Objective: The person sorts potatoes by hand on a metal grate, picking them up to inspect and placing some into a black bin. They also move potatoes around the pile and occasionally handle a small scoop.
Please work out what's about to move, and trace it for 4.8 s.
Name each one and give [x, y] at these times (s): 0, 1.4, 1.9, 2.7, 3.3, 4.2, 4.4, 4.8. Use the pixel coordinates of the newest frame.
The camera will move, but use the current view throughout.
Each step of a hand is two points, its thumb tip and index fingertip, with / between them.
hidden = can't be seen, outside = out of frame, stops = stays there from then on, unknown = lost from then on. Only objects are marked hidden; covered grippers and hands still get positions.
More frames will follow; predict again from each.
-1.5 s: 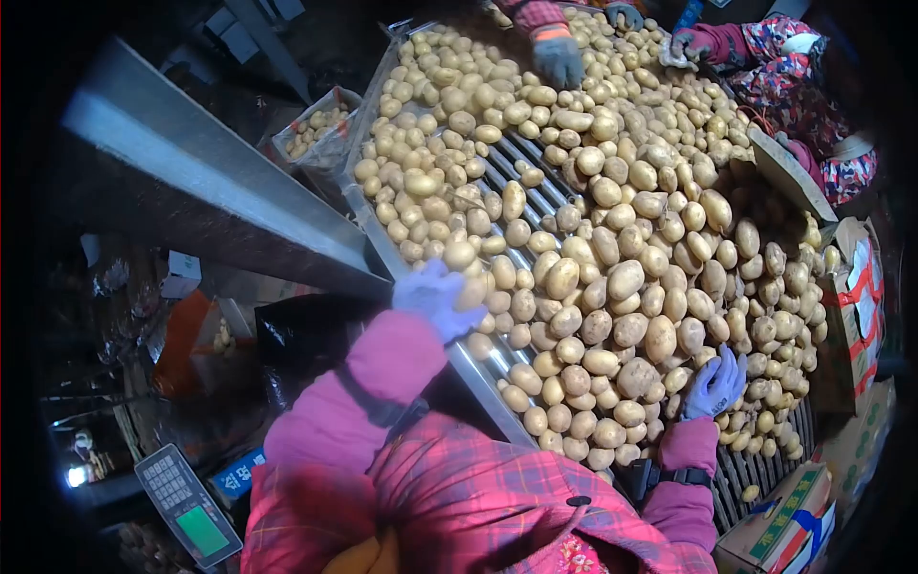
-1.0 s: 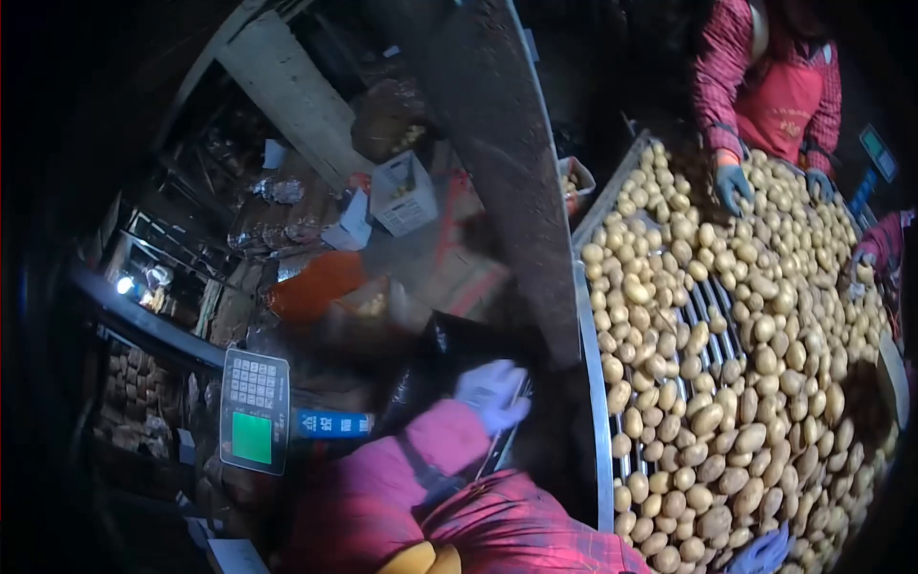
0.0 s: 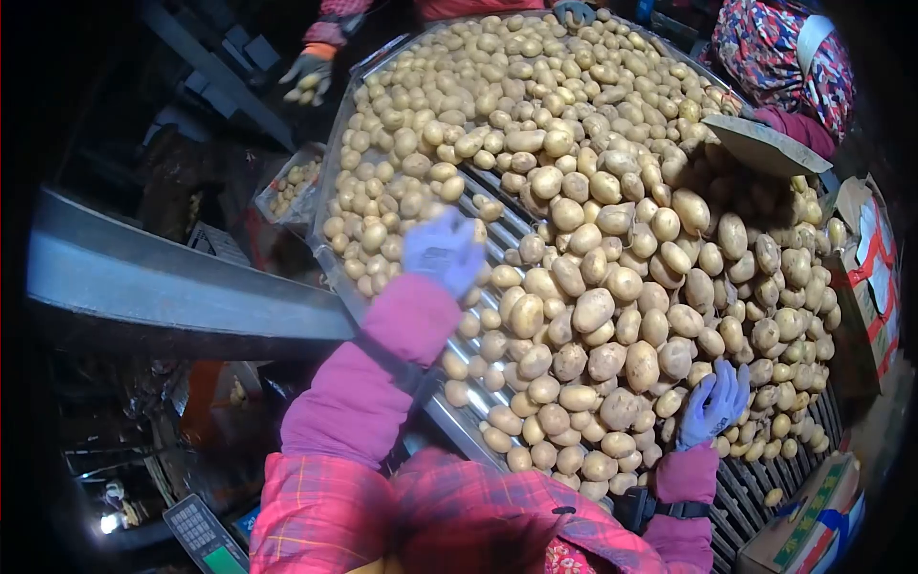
yellow oval potato: hidden [502, 304] [507, 298] [302, 432] hidden hidden hidden hidden
small yellow potato: hidden hidden hidden [458, 291] [458, 291] [462, 289] [442, 273] [362, 426]
left hand: [472, 247]/[466, 220] [509, 322]/[496, 295] [514, 312]/[499, 289] [307, 428]/[308, 423] [435, 356]/[431, 342] [462, 275]/[460, 269] [457, 277]/[457, 271] [371, 425]/[370, 408]

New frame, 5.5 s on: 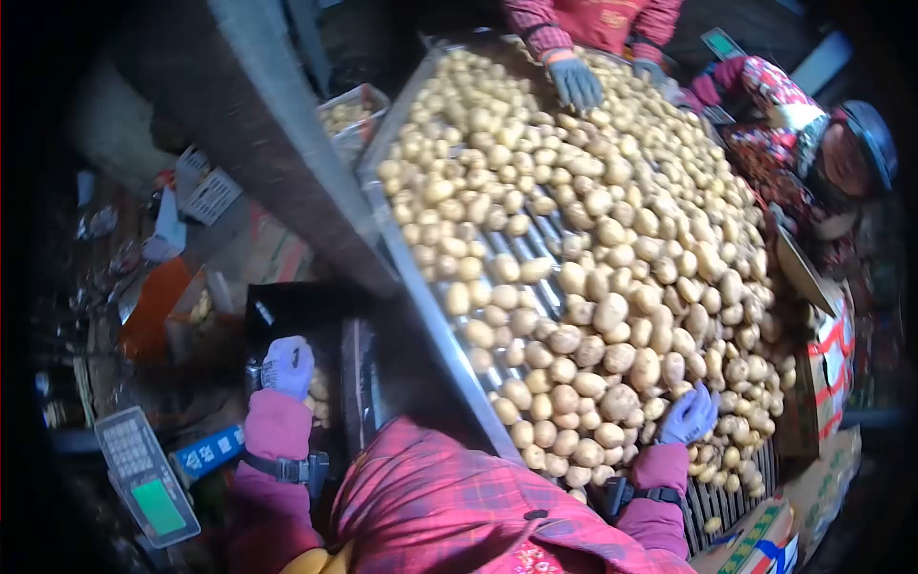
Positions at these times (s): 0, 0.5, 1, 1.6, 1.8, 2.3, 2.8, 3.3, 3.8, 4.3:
pale oval potato: hidden hidden [575, 278] [578, 279] [577, 277] [573, 276] [549, 263] hidden hidden hidden
left hand: [308, 352]/[305, 343] [578, 292]/[587, 269] [573, 292]/[572, 263] [578, 290]/[574, 265] [578, 290]/[574, 264] [573, 295]/[568, 260] [553, 274]/[548, 254] [530, 253]/[526, 232] [518, 311]/[527, 282] [546, 368]/[553, 353]

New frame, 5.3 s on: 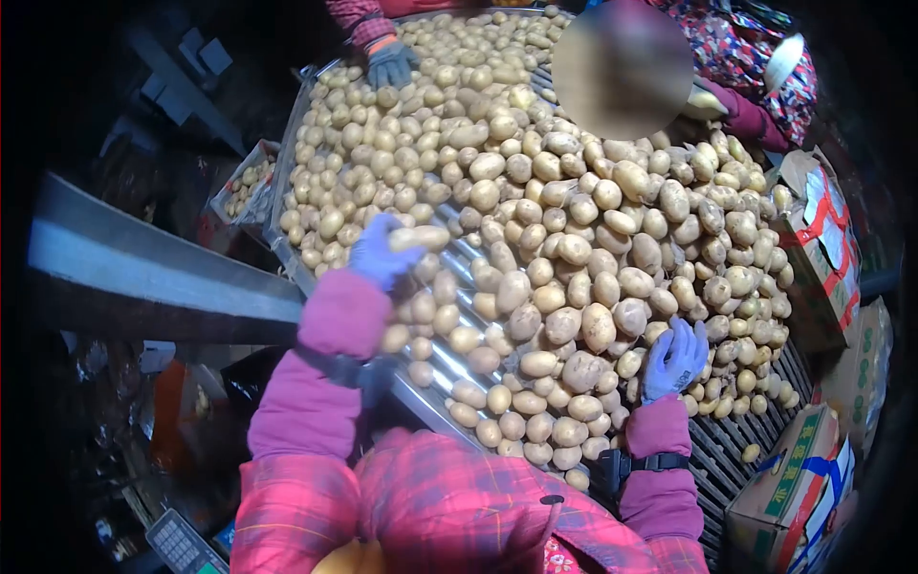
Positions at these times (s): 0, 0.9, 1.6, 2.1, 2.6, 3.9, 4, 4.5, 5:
large oval potato: hidden hidden hidden hidden hidden hidden hidden [454, 324] [492, 367]
left hand: [427, 256]/[411, 235] [395, 321]/[402, 303] [398, 317]/[399, 287] [472, 266]/[464, 235] [482, 312]/[490, 277] [418, 305]/[416, 263] [412, 302]/[407, 258] [447, 325]/[459, 291] [462, 324]/[471, 296]

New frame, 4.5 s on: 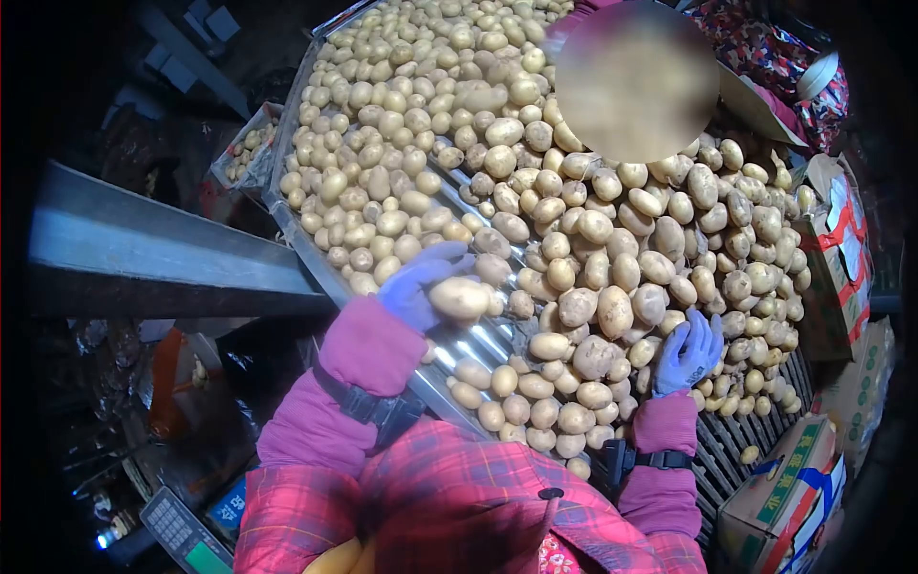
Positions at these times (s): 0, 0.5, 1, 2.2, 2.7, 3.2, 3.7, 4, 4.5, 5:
large oval potato: [460, 298] [499, 346] stops
small yellow potato: hidden hidden hidden hidden hidden hidden [507, 201] [478, 204] hidden hidden
left hand: [455, 300]/[469, 263] [470, 300]/[482, 270] [488, 260]/[500, 231] [523, 134]/[515, 122] [454, 276]/[468, 243] [450, 276]/[443, 239] [516, 214]/[499, 189] [484, 211]/[467, 197] [282, 416]/[259, 394] [484, 326]/[471, 277]

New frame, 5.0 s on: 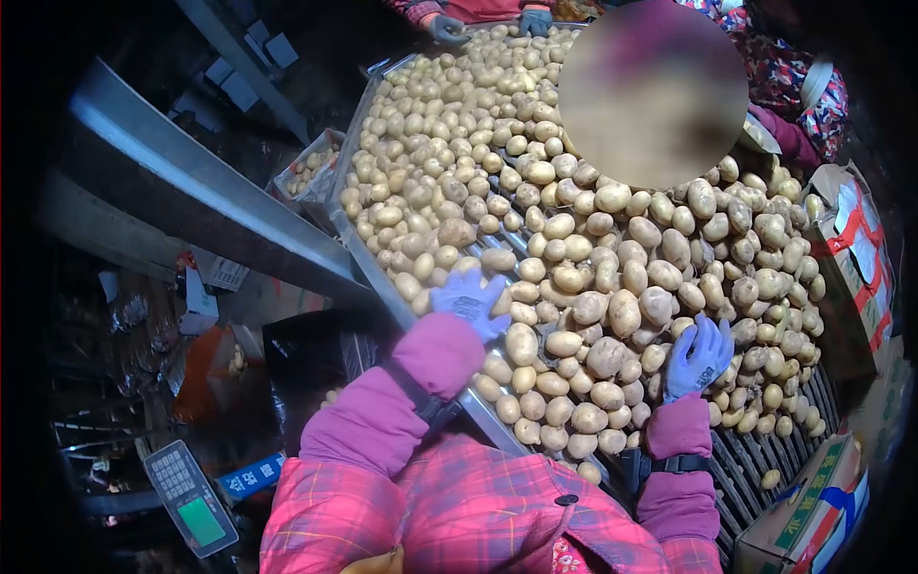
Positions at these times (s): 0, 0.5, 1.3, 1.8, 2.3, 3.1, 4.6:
large oval potato: [521, 343] [521, 343] [501, 329] [487, 320] [327, 407] hidden hidden
round tan potato: [498, 300] [346, 346] hidden hidden hidden hidden hidden
left hand: [507, 323]/[498, 280] [365, 355]/[342, 335] [540, 367]/[539, 330] [458, 304]/[489, 293] [298, 395]/[317, 395] [308, 507]/[305, 502] [397, 300]/[421, 297]
right hand: [695, 326]/[702, 315] [694, 328]/[701, 316] [693, 328]/[701, 318] [693, 328]/[700, 318] [715, 323]/[718, 310] [545, 265]/[569, 237] [532, 263]/[532, 239]

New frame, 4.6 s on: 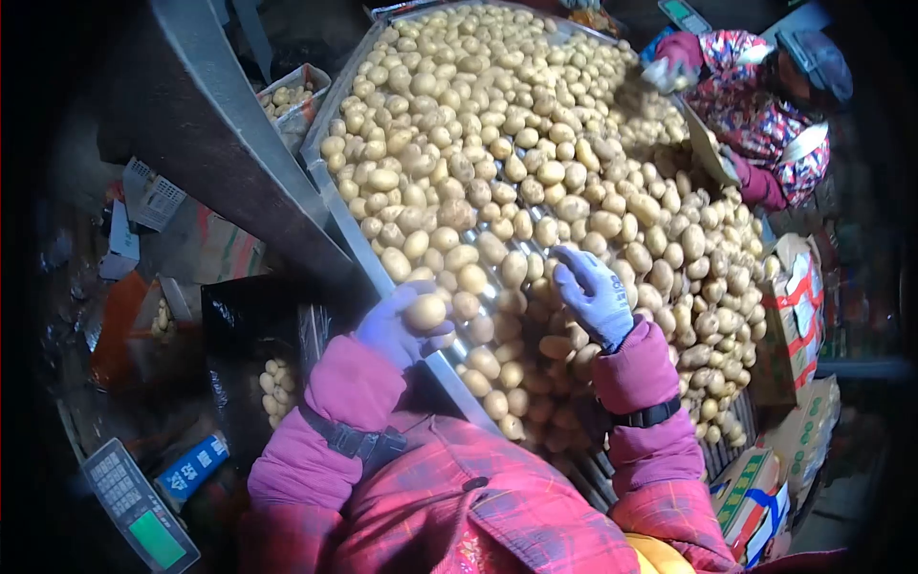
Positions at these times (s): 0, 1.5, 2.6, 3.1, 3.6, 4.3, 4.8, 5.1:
plump tan potato: [423, 311] [353, 345] hidden hidden hidden hidden hidden hidden
round yellow potato: hidden hidden hidden hidden [430, 381] [411, 403] hidden hidden
round yellow potato: hidden hidden hidden hidden [481, 329] [430, 355] hidden hidden
left hand: [407, 286]/[429, 285] [320, 323]/[373, 317] [367, 355]/[373, 337] [430, 345]/[454, 346] [425, 353]/[448, 349] [398, 344]/[441, 346] [266, 390]/[273, 401] [275, 392]/[288, 386]
right hand: [559, 273]/[558, 248] [413, 356]/[404, 306] [520, 315]/[511, 274] [508, 284]/[502, 265] [497, 340]/[485, 318] [465, 352]/[457, 317] [506, 316]/[517, 266] [576, 334]/[588, 306]

